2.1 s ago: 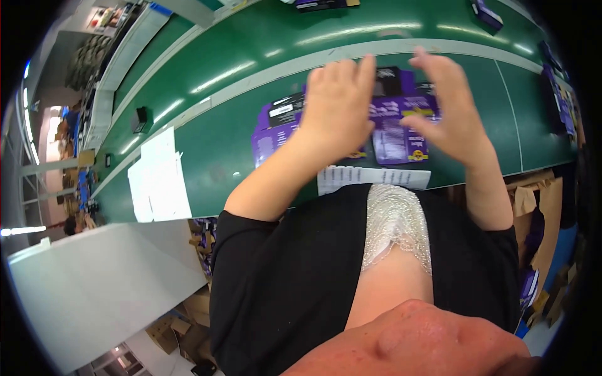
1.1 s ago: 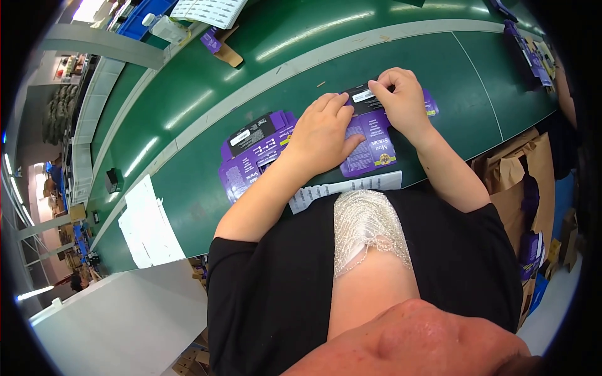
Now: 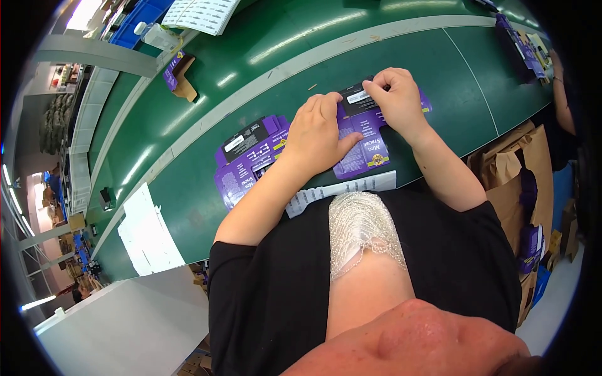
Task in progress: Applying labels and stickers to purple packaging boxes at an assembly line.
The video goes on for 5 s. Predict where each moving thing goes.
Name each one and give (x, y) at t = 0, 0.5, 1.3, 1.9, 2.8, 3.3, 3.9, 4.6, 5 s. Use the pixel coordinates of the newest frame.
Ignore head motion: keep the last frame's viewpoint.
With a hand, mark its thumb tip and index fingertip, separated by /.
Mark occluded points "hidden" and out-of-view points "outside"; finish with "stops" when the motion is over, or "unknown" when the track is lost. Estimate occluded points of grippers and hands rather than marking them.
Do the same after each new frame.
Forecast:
flat purple carton: (367, 123) (367, 123) (371, 117) (375, 118) (252, 159) stops
white barcode label: (357, 97) (355, 96) (356, 94) (366, 95) (234, 147) stops
white barcode label: hidden hidden hidden hidden hidden (347, 144) (348, 94) stops
white barcode label: hidden hidden hidden hidden hidden (331, 145) (343, 45) (340, 52) (338, 51)
white label backing strip: (340, 188) (340, 188) (340, 188) (340, 188) (327, 197) (344, 188) stops
left hand: (355, 134)/(340, 99) (356, 132)/(343, 96) (366, 121)/(353, 91) (355, 152)/(340, 119) (288, 218)/(286, 183) (294, 195)/(299, 167) (339, 132)/(333, 112) (346, 125)/(341, 99) (348, 118)/(345, 96)
right hand: (369, 86)/(376, 95) (364, 86)/(371, 93) (386, 100)/(386, 88) (396, 138)/(382, 112) (311, 212)/(309, 205) (350, 159)/(340, 138) (355, 89)/(359, 54) (361, 90)/(356, 57) (375, 99)/(361, 59)

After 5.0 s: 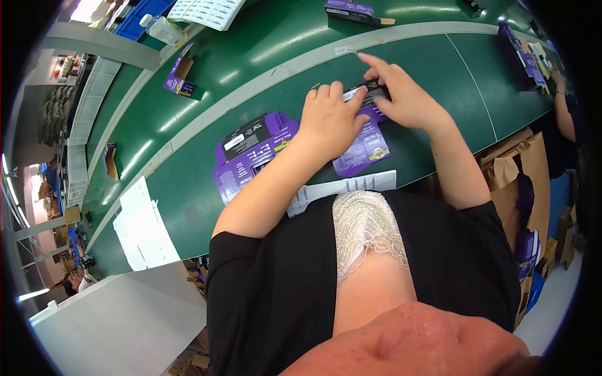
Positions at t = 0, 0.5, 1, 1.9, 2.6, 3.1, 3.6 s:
flat purple carton: (369, 120) (344, 135) (254, 154) stops
flat purple carton: hidden hidden (369, 122) (369, 122) (369, 122) (371, 118) (337, 137)
white barcode label: (352, 94) (343, 94) (298, 111) (235, 141) stops
white barcode label: (346, 50) (325, 53) (372, 89) (353, 94) (355, 94) (360, 92) (322, 96)
left hand: (353, 116)/(351, 94) (332, 117)/(328, 93) (236, 136)/(234, 127) (347, 129)/(342, 106) (359, 124)/(353, 95) (353, 115)/(352, 96) (297, 129)/(298, 106)
right hand: (380, 98)/(368, 59) (368, 139)/(331, 83) (382, 87)/(388, 92) (363, 87)/(372, 94) (370, 83)/(378, 88) (398, 117)/(396, 93) (364, 141)/(361, 125)

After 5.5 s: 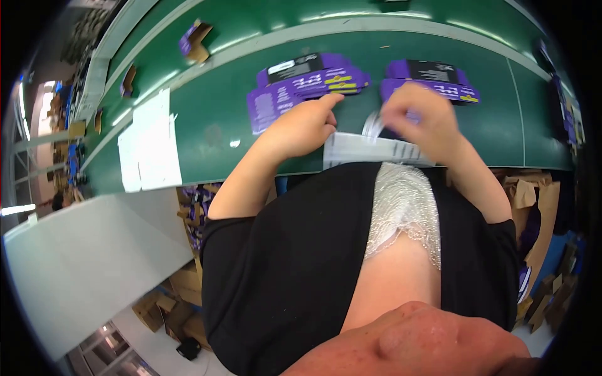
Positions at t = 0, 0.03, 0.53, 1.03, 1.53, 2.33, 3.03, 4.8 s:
flat purple carton: (428, 85) (428, 85) (428, 85) (428, 85) (428, 85) (426, 86) (299, 82) (299, 86)
white barcode label: (374, 129) (390, 104) (421, 64) (416, 64) (416, 65) (419, 60) (293, 60) (293, 62)
white barcode label: (370, 122) (388, 90) (436, 22) (429, 24) (423, 27) (421, 28) (426, 64) (415, 65)
left hand: (328, 129)/(339, 102) (334, 123)/(344, 97) (413, 75)/(418, 61) (414, 76)/(416, 62) (421, 79)/(423, 56) (419, 69)/(422, 50) (305, 37)/(302, 35) (419, 79)/(416, 62)
right hand: (390, 117)/(380, 102) (406, 99)/(402, 75) (439, 53)/(451, 29) (435, 53)/(447, 28) (437, 57)/(444, 29) (456, 89)/(446, 33) (453, 58)/(454, 60) (435, 55)/(439, 62)

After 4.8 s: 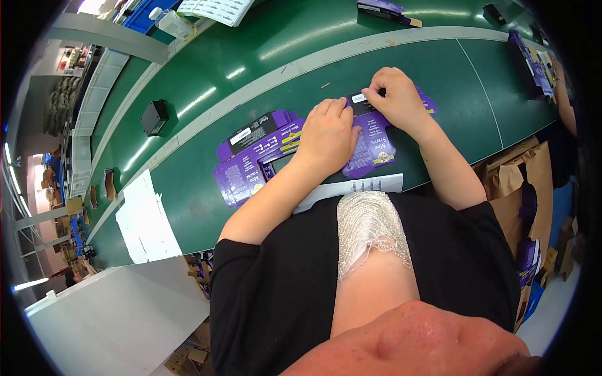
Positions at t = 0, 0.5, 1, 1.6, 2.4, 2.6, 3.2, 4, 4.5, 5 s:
flat purple carton: (376, 124) (376, 124) (380, 122) (330, 125) (239, 162) stops
white barcode label: (359, 97) (366, 95) (367, 94) (302, 114) (222, 149) stops
white barcode label: hidden hidden hidden hidden hidden hidden (369, 86) (355, 99) stops
white label backing strip: (349, 187) (349, 187) (349, 187) (349, 187) (322, 201) (320, 204) (350, 190) stops
left hand: (355, 126)/(348, 109) (363, 123)/(359, 98) (371, 114)/(371, 92) (320, 145)/(311, 91) (270, 219)/(273, 199) (273, 217)/(277, 199) (344, 142)/(344, 123) (352, 128)/(345, 110) (358, 125)/(355, 101) (345, 119)/(342, 97)
right hand: (368, 91)/(374, 97) (380, 93)/(382, 91) (404, 117)/(392, 84) (356, 151)/(337, 127) (290, 212)/(292, 208) (289, 220)/(290, 220) (378, 93)/(384, 73) (366, 97)/(370, 85) (375, 97)/(376, 83) (399, 118)/(390, 88)

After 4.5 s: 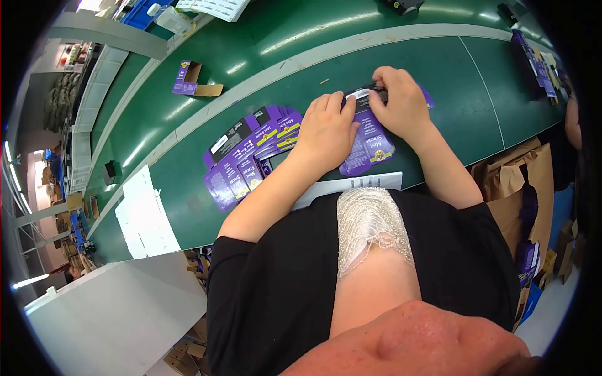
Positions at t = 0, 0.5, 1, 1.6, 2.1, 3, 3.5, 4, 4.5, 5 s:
flat purple carton: (373, 122) (373, 119) (359, 131) (309, 137) (229, 164) stops
white barcode label: (357, 94) (358, 93) (355, 89) (267, 123) (211, 153) stops
white barcode label: hidden hidden hidden hidden hidden (369, 103) (355, 94) stops
white barcode label: hidden hidden hidden hidden hidden (378, 61) (357, 56) stops
left hand: (355, 122)/(353, 97) (342, 115)/(339, 93) (322, 141)/(317, 115) (295, 184)/(268, 126) (322, 205)/(316, 193) (348, 150)/(344, 136) (356, 134)/(347, 109) (357, 135)/(347, 114) (357, 134)/(347, 114) (357, 133)/(353, 112)
right hand: (374, 94)/(375, 79) (398, 115)/(389, 85) (396, 140)/(404, 118) (328, 186)/(320, 183) (357, 198)/(351, 190) (381, 98)/(388, 67) (365, 86)/(371, 59) unknown

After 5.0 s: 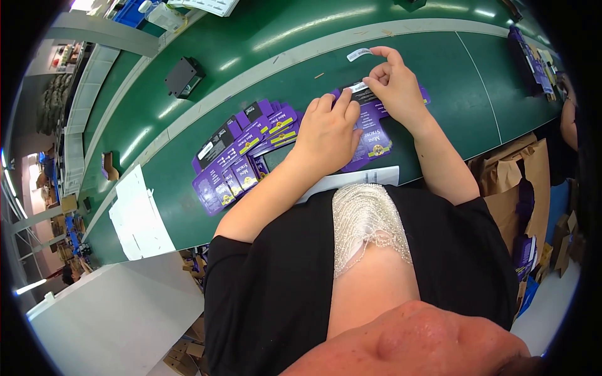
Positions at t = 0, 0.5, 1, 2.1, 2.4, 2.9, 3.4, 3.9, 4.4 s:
flat purple carton: (370, 116) (370, 116) (372, 112) (240, 146) (232, 155) stops
white barcode label: (357, 87) (364, 86) (356, 87) (243, 126) (215, 140) stops
white barcode label: (358, 54) (363, 56) (362, 54) (379, 87) (363, 88) (355, 87) (356, 89) (363, 83) (370, 93)
left hand: (357, 129)/(353, 106) (367, 119)/(359, 88) (362, 122)/(352, 98) (249, 154)/(229, 117) (359, 136)/(352, 105) (361, 131)/(350, 103) (361, 131)/(353, 104) (365, 125)/(363, 103) (367, 138)/(373, 123)
right hand: (370, 81)/(372, 54) (380, 81)/(374, 54) (404, 108)/(384, 59) (389, 77)/(393, 82) (371, 78)/(376, 85) (366, 77)/(372, 86) (366, 78)/(374, 86) (380, 75)/(381, 77) (405, 114)/(385, 75)

